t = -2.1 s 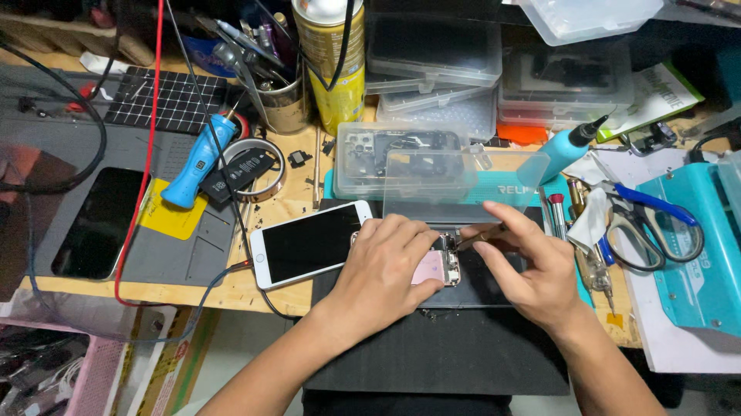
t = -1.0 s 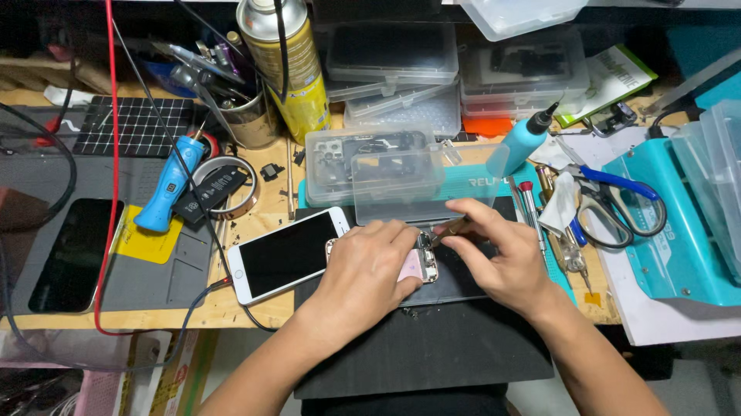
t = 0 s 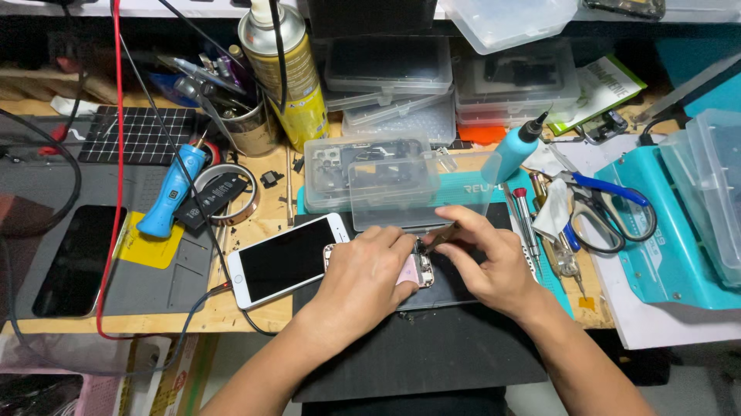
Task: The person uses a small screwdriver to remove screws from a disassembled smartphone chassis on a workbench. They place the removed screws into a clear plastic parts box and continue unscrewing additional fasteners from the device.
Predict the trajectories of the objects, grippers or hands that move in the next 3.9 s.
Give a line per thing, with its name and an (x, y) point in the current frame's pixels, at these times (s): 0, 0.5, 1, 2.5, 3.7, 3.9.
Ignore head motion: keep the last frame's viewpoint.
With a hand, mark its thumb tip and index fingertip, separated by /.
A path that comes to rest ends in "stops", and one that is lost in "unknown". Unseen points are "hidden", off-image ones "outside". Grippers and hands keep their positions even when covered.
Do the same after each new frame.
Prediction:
small brass-colored screwdriver: (440, 236) (476, 228) (521, 254) (479, 232) (500, 226) (498, 229)
left hand: (413, 289)/(408, 249) (412, 289)/(409, 247) (455, 264)/(452, 261) (420, 246)/(417, 242) (430, 259)/(426, 249) (430, 256)/(425, 251)
right hand: (442, 247)/(440, 208) (471, 239)/(492, 191) (509, 268)/(534, 220) (473, 244)/(492, 196) (490, 239)/(541, 177) (487, 244)/(536, 182)

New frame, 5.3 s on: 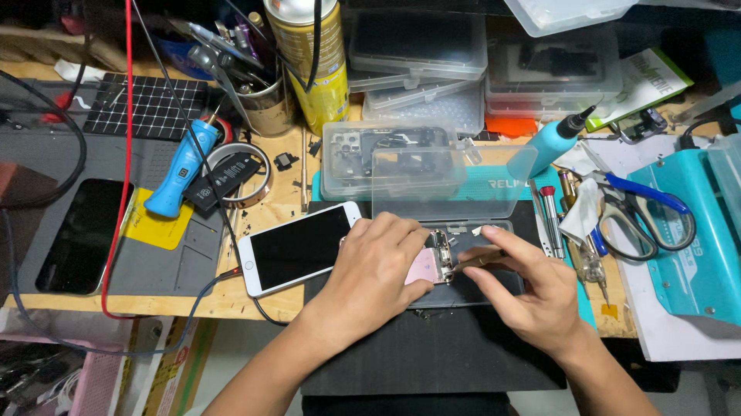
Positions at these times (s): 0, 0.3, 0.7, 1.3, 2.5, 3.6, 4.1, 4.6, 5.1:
small brass-colored screwdriver: (475, 259) (475, 260) (474, 260) (473, 259) (472, 260) (552, 234) (512, 242) (524, 220) (520, 223)
left hand: (424, 288)/(426, 236) (426, 287)/(426, 237) (426, 286)/(426, 237) (425, 288)/(425, 239) (426, 286)/(425, 248) (448, 254)/(448, 242) (449, 251)/(450, 242) (451, 255)/(446, 234) (443, 253)/(440, 245)
right hand: (473, 272)/(487, 227) (473, 273)/(485, 227) (471, 273)/(481, 229) (475, 271)/(479, 231) (469, 273)/(476, 236) (537, 248)/(588, 198) (500, 254)/(519, 210) (515, 234)/(569, 169) (507, 235)/(567, 171)

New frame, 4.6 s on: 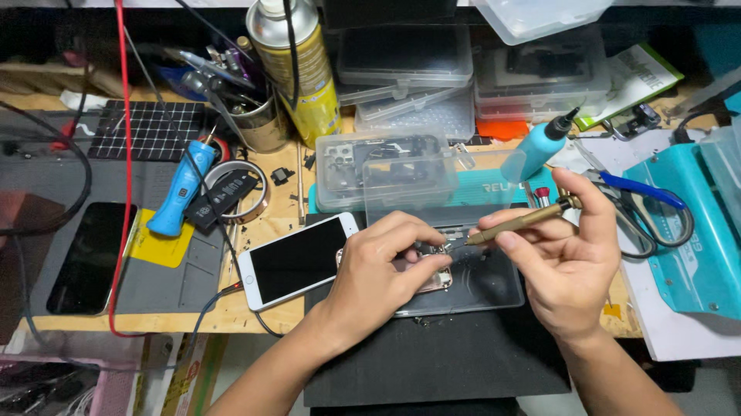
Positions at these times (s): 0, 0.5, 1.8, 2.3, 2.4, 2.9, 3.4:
small brass-colored screwdriver: (516, 223) (512, 227) (501, 242) (499, 233) (497, 233) (479, 261) (519, 238)
left hand: (445, 262)/(440, 241) (436, 260)/(433, 252) (435, 257)/(429, 255) (426, 272)/(417, 228) (424, 286)/(418, 236) (423, 292)/(422, 240) (422, 297)/(433, 242)
right hand: (508, 238)/(557, 171) (500, 239)/(554, 174) (486, 258)/(537, 205) (489, 247)/(532, 192) (490, 248)/(531, 191) (476, 274)/(489, 226) (508, 250)/(538, 195)

